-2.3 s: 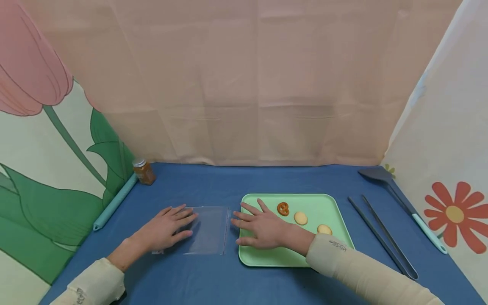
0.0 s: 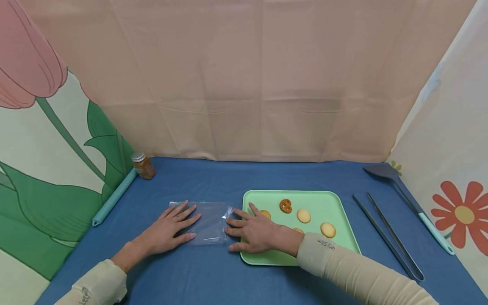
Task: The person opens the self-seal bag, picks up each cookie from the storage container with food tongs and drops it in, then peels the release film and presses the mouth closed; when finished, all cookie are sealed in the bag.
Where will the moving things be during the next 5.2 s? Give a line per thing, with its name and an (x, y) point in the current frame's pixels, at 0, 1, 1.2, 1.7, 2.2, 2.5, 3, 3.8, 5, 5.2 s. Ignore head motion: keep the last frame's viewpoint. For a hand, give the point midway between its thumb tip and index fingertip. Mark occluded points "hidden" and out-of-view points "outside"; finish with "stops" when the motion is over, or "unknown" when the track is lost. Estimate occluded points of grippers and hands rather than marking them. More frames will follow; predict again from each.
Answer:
metal food tongs: (391, 237) (391, 237) (391, 237) (391, 237) (391, 237) (391, 237) (391, 237) (388, 233) (394, 215) (389, 205)
left hand: (195, 225) (192, 221) (191, 219) stops

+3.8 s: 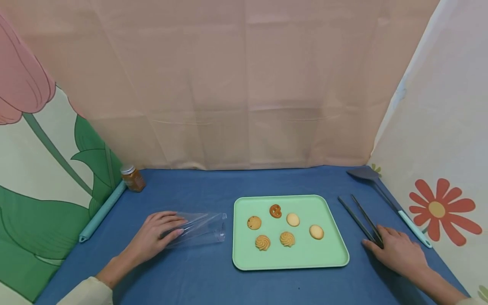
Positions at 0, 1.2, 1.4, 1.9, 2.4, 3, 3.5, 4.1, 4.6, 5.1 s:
metal food tongs: (371, 230) (375, 212) (370, 203) (340, 203) (316, 216) (308, 220) (304, 224) (297, 227) stops
right hand: (367, 235) (378, 219) (369, 211) (340, 207) (315, 219) (307, 223) (300, 226) (293, 228) stops

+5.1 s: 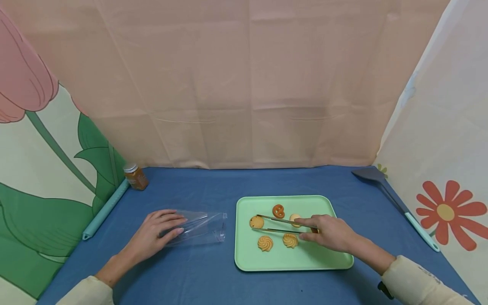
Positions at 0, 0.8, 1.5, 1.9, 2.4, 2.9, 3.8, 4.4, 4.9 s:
metal food tongs: (299, 228) (297, 226) (289, 226) (282, 225) (270, 226) (262, 228) (245, 228) (233, 229) (230, 228)
round chocolate chip cookie: (257, 222) (255, 221) (247, 219) (239, 221) (227, 223) (220, 227) (202, 229) (190, 230) (188, 229)
right hand: (293, 229) (293, 228) (287, 228) (280, 228) (267, 228) (259, 231) (240, 230) (226, 231) (223, 230)

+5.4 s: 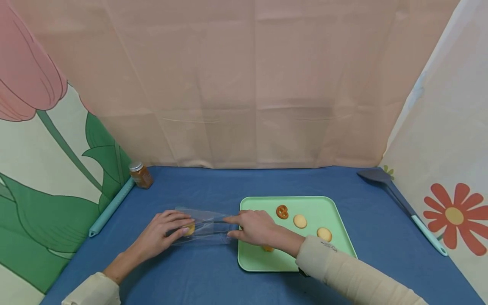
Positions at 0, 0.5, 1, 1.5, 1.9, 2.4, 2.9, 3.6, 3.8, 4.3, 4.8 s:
metal food tongs: (230, 227) (228, 228) (230, 228) (252, 227) (277, 224) (300, 233) (308, 241) (315, 251) stops
right hand: (222, 229) (220, 230) (224, 231) (247, 230) (274, 226) (301, 234) (309, 243) (313, 253) (312, 254) (310, 254) (309, 252)

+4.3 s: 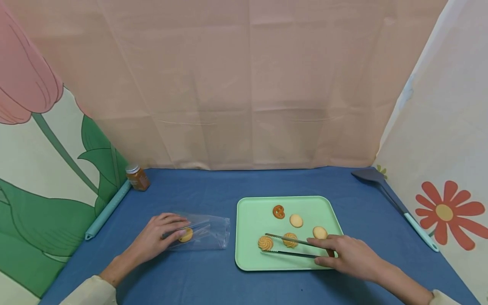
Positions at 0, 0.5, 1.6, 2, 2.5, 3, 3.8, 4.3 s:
metal food tongs: (308, 249) (307, 249) (306, 246) (304, 242) (297, 240) (286, 240) (271, 233) (264, 232)
swirled butter cookie: (265, 243) (265, 243) (265, 239) (262, 233) (256, 234) (244, 235) (230, 232) (223, 231)
right hand: (307, 252) (305, 250) (305, 248) (304, 244) (297, 243) (285, 241) (269, 237) (260, 234)

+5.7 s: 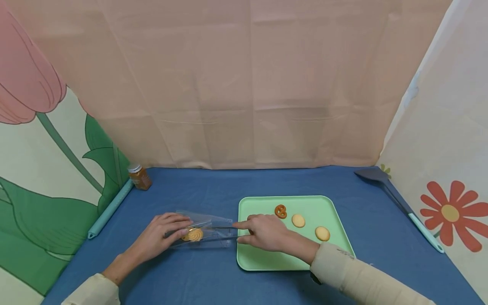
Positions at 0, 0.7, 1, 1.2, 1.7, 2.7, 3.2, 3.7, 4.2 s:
metal food tongs: (236, 232) (230, 231) (229, 230) (228, 231) (227, 231) (229, 232) (243, 234) (261, 234) (278, 236)
right hand: (231, 234) (223, 233) (221, 232) (220, 233) (219, 233) (223, 234) (238, 236) (257, 236) (276, 237)

